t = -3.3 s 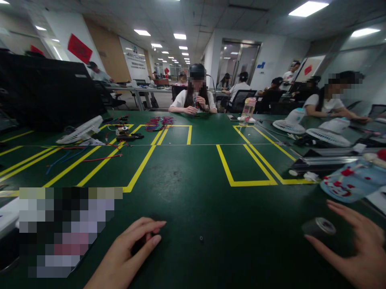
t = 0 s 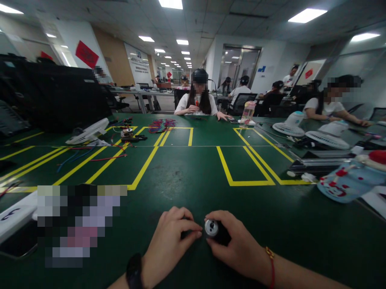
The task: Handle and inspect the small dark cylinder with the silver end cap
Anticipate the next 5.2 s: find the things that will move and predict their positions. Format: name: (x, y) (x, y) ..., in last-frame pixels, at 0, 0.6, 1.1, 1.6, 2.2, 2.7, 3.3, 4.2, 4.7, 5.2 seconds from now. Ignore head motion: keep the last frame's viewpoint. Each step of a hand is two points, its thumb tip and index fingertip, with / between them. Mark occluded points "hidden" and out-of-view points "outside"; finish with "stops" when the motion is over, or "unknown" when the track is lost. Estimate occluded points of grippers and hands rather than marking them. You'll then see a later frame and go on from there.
small dark cylinder with silver end cap: (210, 228) (296, 221) (296, 221) (296, 221) (294, 221) (206, 235) (207, 234) (281, 219) stops
left hand: (199, 232)/(204, 232) (167, 230)/(174, 222) (168, 230)/(174, 225) (169, 233)/(177, 228) (170, 233)/(178, 228) (171, 235)/(179, 228) (203, 228)/(211, 232) (170, 229)/(177, 224) (174, 233)/(179, 232) (176, 234)/(180, 234)
right hand: (215, 241)/(209, 218) (293, 231)/(299, 205) (230, 231)/(222, 229) (311, 222)/(305, 214) (307, 229)/(298, 209) (213, 250)/(202, 220) (206, 250)/(204, 228) (277, 227)/(280, 206) (206, 240)/(202, 242) (302, 215)/(292, 212)

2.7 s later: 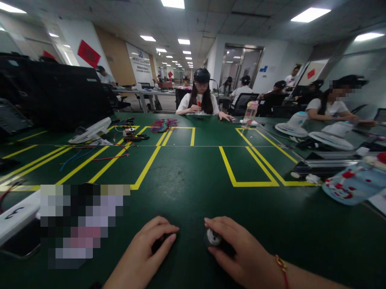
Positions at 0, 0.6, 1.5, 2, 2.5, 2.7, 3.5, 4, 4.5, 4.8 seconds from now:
small dark cylinder with silver end cap: (212, 237) (211, 235) (286, 221) (285, 220) (285, 220) (285, 220) (285, 220) (261, 222) (211, 234) (211, 234)
left hand: (175, 235)/(183, 229) (208, 230)/(216, 234) (174, 229)/(181, 224) (178, 234)/(182, 233) (180, 235)/(184, 234) (180, 235)/(183, 235) (179, 236)/(185, 235) (180, 236)/(185, 235) (204, 235)/(210, 230) (208, 225)/(214, 231)
right hand: (217, 251)/(206, 221) (211, 252)/(208, 229) (282, 229)/(285, 208) (210, 242)/(206, 244) (308, 218)/(297, 214) (302, 220)/(292, 215) (298, 222)/(292, 206) (266, 233)/(259, 212) (212, 253)/(209, 222) (211, 251)/(207, 228)

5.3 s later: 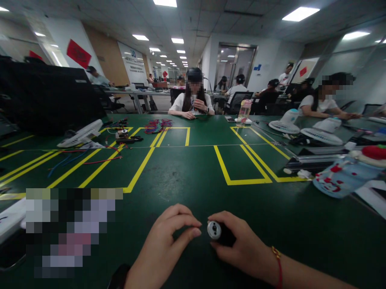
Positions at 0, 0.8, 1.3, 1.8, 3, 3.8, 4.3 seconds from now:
small dark cylinder with silver end cap: (213, 230) (274, 219) (274, 219) (274, 219) (208, 235) (273, 223) (279, 220)
left hand: (199, 229)/(204, 229) (170, 233)/(175, 223) (172, 232)/(176, 225) (172, 233)/(177, 224) (204, 233)/(209, 233) (170, 235)/(174, 226) (167, 233)/(172, 224)
right hand: (217, 247)/(208, 222) (269, 229)/(274, 199) (247, 222)/(240, 216) (283, 217)/(283, 208) (206, 254)/(206, 217) (271, 232)/(270, 212) (204, 249)/(200, 236)

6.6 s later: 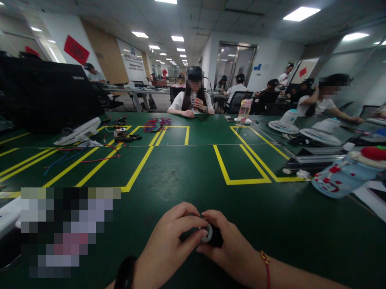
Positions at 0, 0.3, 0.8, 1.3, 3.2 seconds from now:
small dark cylinder with silver end cap: (206, 233) (207, 232) (233, 220) hidden (281, 209)
left hand: (204, 230)/(211, 230) (196, 224)/(201, 224) (182, 233)/(190, 215) (161, 231)/(169, 221) (168, 232)/(173, 226)
right hand: (202, 250)/(201, 218) (210, 246)/(205, 226) (234, 229)/(230, 207) (286, 218)/(299, 192) (287, 223)/(284, 200)

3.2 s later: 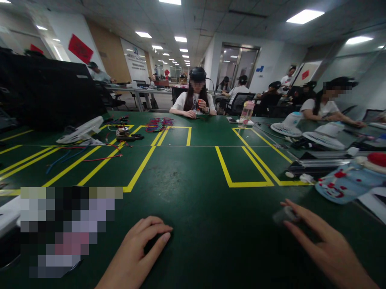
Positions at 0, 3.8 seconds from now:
small dark cylinder with silver end cap: (285, 214) (271, 213)
right hand: (291, 228)/(288, 205) (280, 223)/(274, 200)

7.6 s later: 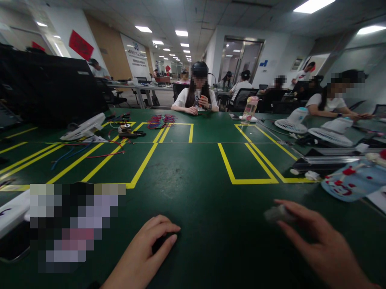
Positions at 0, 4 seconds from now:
left hand: (175, 236)/(182, 232) (161, 238)/(169, 228)

